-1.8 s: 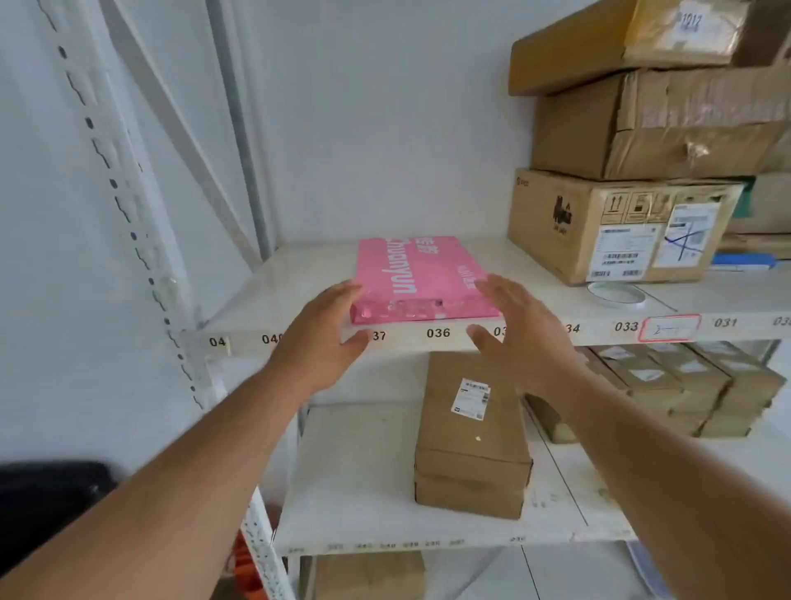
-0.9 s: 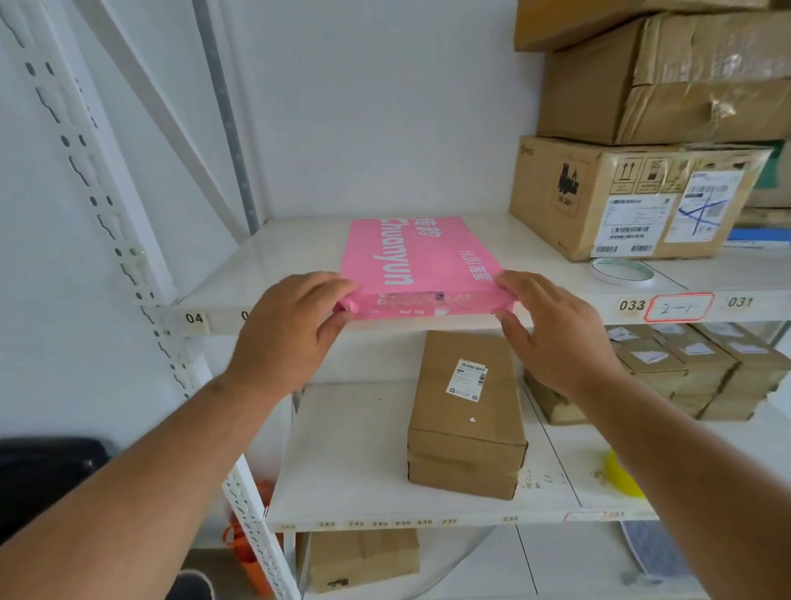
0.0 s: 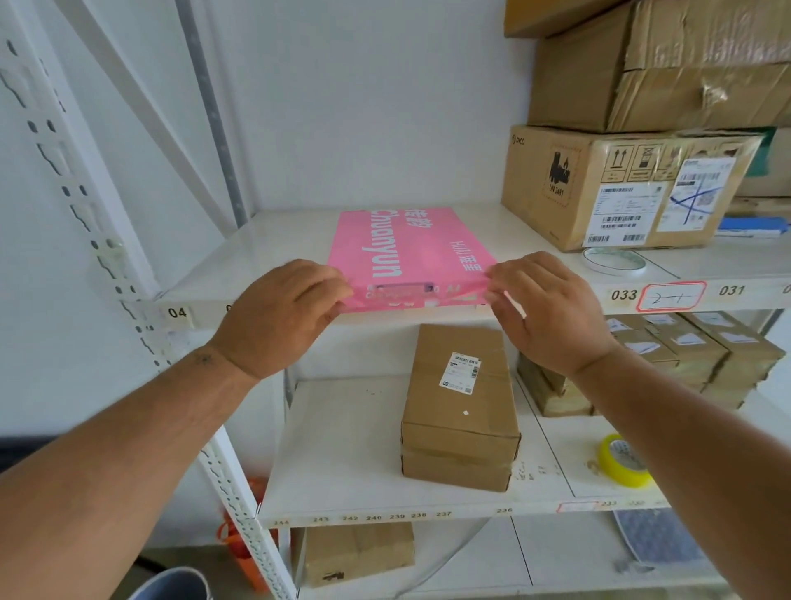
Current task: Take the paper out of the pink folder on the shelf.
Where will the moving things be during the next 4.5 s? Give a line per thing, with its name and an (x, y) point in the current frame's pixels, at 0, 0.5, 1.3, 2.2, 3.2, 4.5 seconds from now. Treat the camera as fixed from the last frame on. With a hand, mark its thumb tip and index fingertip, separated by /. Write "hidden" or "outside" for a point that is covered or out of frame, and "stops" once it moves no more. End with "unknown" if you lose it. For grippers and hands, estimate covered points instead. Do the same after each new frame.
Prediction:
left hand: (342, 298)/(340, 287) (349, 291)/(339, 292) (350, 293)/(351, 286) (371, 319)/(332, 257) (411, 307)/(405, 269) (410, 294)/(410, 257)
right hand: (495, 287)/(498, 281) (490, 285)/(492, 281) (485, 284)/(487, 282) (472, 313)/(513, 283) (421, 327)/(430, 315) (414, 311)/(409, 309)

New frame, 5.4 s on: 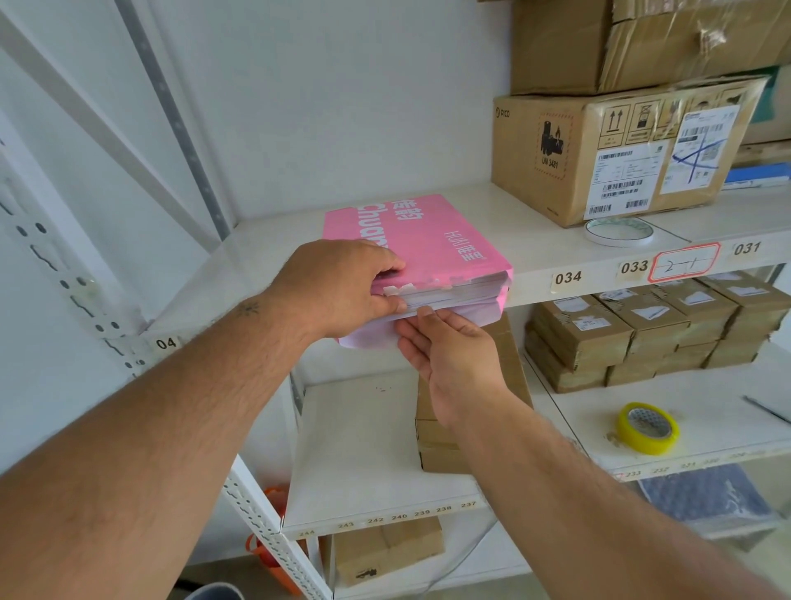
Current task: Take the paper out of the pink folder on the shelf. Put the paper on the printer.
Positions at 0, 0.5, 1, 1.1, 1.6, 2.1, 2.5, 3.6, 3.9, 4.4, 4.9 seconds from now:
pink paper package: (414, 254) (413, 253) (412, 252) (413, 251) (412, 249) (412, 244) (415, 238) (399, 237) (396, 238) (404, 260) (530, 312)
white paper sheets: hidden hidden (430, 307) (431, 305) (434, 305) (427, 305) (425, 295) (423, 329) (424, 358) (511, 483) (609, 577)
left hand: (409, 297)/(404, 257) (407, 295)/(405, 254) (414, 296)/(405, 258) (421, 298)/(404, 261) (416, 285)/(394, 269) (419, 283)/(404, 264) (412, 274)/(404, 254) (404, 277)/(403, 243) (403, 279)/(403, 244) (339, 279)/(339, 289) (460, 481)/(457, 436)
right hand: (417, 311)/(412, 310) (418, 313)/(413, 311) (419, 305)/(410, 307) (419, 310)/(412, 308) (434, 316)/(422, 320) (432, 304)/(439, 287) (426, 294)/(430, 290) (458, 337)/(452, 336) (476, 368)/(469, 366) (643, 501)/(603, 505) outside/(708, 581)

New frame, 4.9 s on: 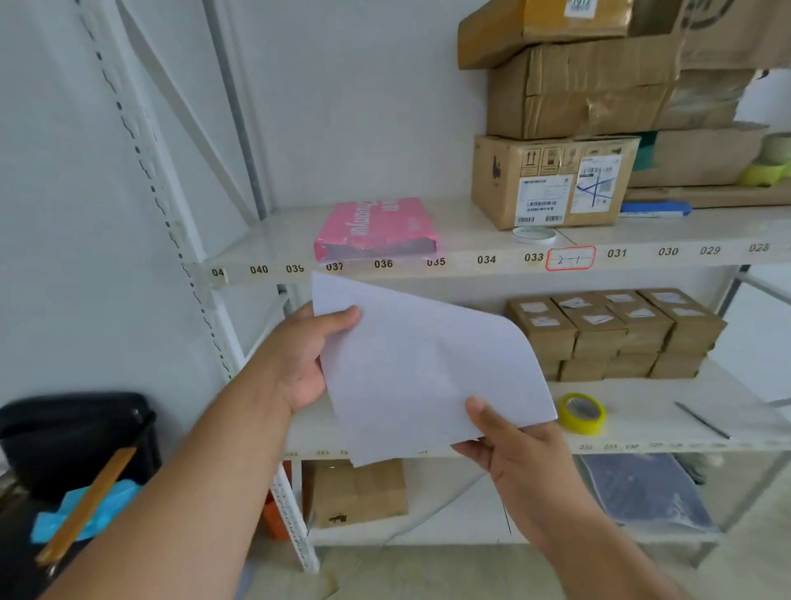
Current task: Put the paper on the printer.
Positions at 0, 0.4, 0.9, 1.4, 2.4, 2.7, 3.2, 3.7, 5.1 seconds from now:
white paper sheets: (423, 369) (438, 394) (506, 388) (703, 443) outside outside outside outside outside
left hand: (360, 318)/(368, 307) (398, 357)/(393, 318) (457, 383)/(461, 367) (627, 427)/(629, 410) outside outside outside outside outside
right hand: (477, 400)/(471, 377) (508, 388)/(496, 375) (573, 421)/(567, 411) outside outside outside outside unknown

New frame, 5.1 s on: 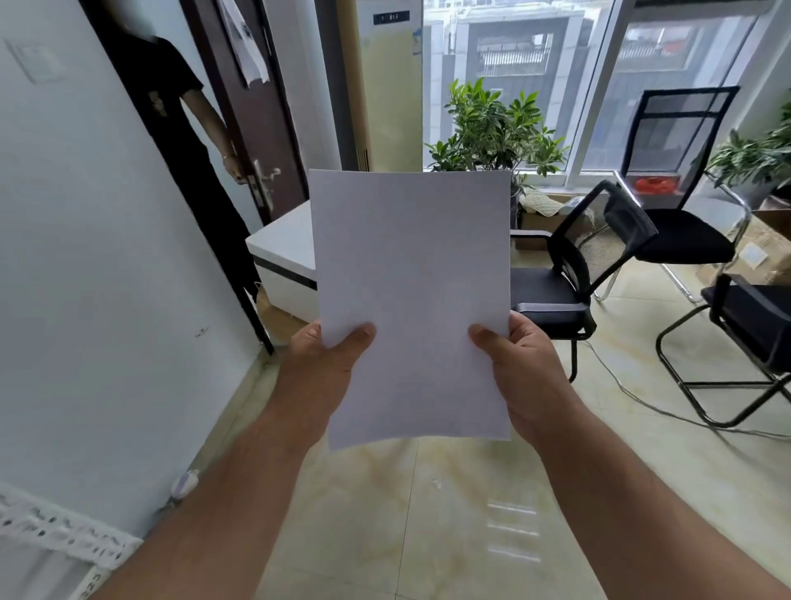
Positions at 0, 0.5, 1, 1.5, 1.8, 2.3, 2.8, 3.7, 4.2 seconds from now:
white paper sheets: (414, 307) (438, 245) (407, 209) (396, 191) (389, 188) (355, 204) (333, 212) (326, 234) (326, 231)
left hand: (369, 328)/(370, 320) (412, 254)/(409, 253) (391, 207)/(387, 214) (386, 189)/(383, 189) (385, 188)/(383, 188) (350, 202)/(346, 202) (327, 213)/(324, 216) (314, 236)/(307, 233) (312, 232)/(295, 228)
right hand: (473, 333)/(469, 318) (487, 258)/(482, 248) (445, 214)/(443, 209) (431, 188)/(425, 184) (422, 179)/(416, 176) (384, 188)/(378, 187) (357, 191)/(352, 192) (349, 207)/(339, 209) (350, 200)/(345, 200)

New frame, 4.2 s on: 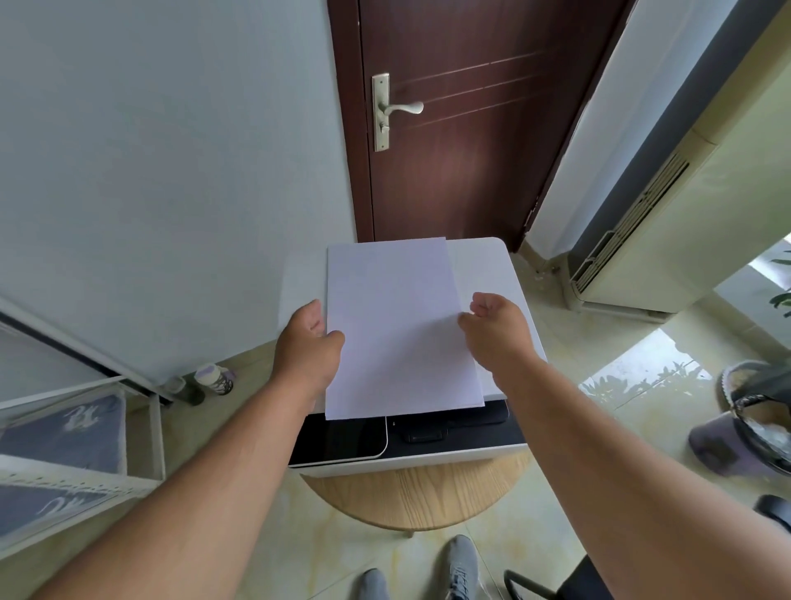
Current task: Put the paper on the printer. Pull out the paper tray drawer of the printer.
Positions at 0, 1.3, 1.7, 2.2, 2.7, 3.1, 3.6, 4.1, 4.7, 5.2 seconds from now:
left hand: (336, 335)/(329, 303) (326, 495)/(285, 473) (326, 472)/(311, 458) (325, 468)/(312, 461) (328, 468)/(309, 464) (327, 470)/(306, 466) stops
right hand: (467, 316)/(474, 298) (506, 485)/(525, 459) (494, 470)/(514, 443) (492, 459)/(511, 442) (487, 455)/(509, 442) (486, 455)/(512, 443) (487, 456)/(513, 446) (487, 457)/(513, 445) (488, 456)/(514, 444) (492, 455)/(516, 456)

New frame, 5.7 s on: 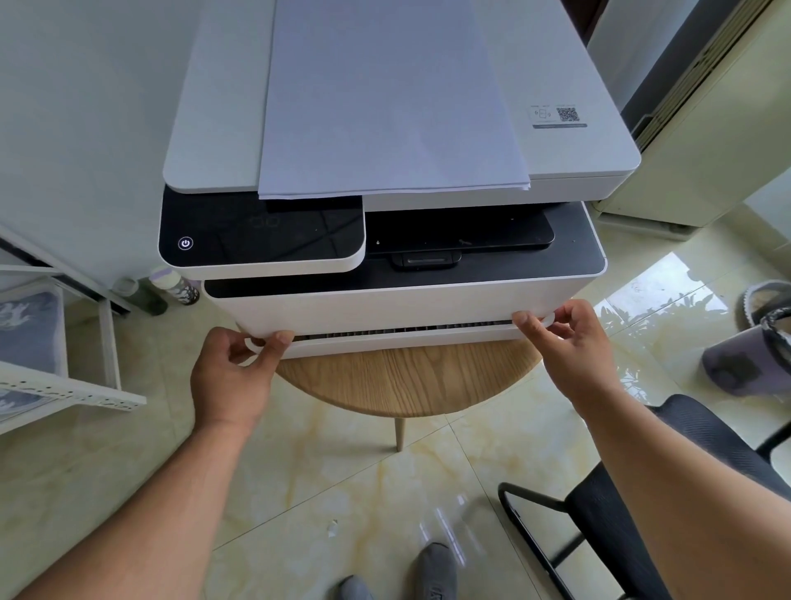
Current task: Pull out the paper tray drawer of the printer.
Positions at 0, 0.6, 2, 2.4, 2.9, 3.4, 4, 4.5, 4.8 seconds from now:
printer paper tray drawer: (402, 339) (401, 339) (402, 340) (401, 341) (402, 340) (403, 340) (401, 355) (408, 361) (411, 368)
left hand: (286, 331)/(256, 344) (287, 329)/(269, 345) (285, 331)/(269, 348) (286, 330)/(267, 346) (284, 329)/(266, 346) (285, 330)/(267, 345) (283, 335)/(268, 360) (276, 354)/(274, 369) (276, 365)/(277, 378)
right hand: (517, 315)/(545, 323) (518, 313)/(537, 321) (516, 313)/(532, 309) (516, 315)/(534, 317) (518, 314)/(535, 315) (518, 316)/(538, 321) (517, 315)/(535, 332) (542, 333)/(540, 331) (548, 345)/(543, 342)

